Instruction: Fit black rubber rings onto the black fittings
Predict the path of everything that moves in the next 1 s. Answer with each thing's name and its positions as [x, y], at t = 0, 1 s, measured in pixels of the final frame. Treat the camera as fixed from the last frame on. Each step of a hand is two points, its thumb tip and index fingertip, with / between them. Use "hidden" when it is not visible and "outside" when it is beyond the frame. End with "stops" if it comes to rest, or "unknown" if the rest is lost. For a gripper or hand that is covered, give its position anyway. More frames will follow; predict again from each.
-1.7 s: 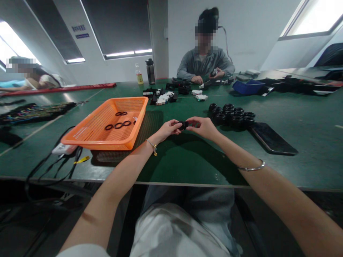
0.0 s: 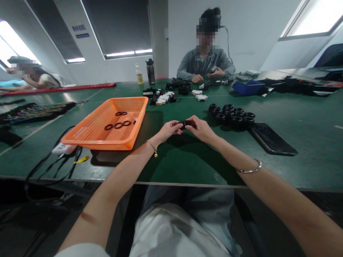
black fitting with rubber ring: [184, 124] [191, 129]
left hand: [185, 125]/[181, 125] [193, 127]/[189, 131]
right hand: [184, 127]/[186, 125] [192, 121]/[195, 124]

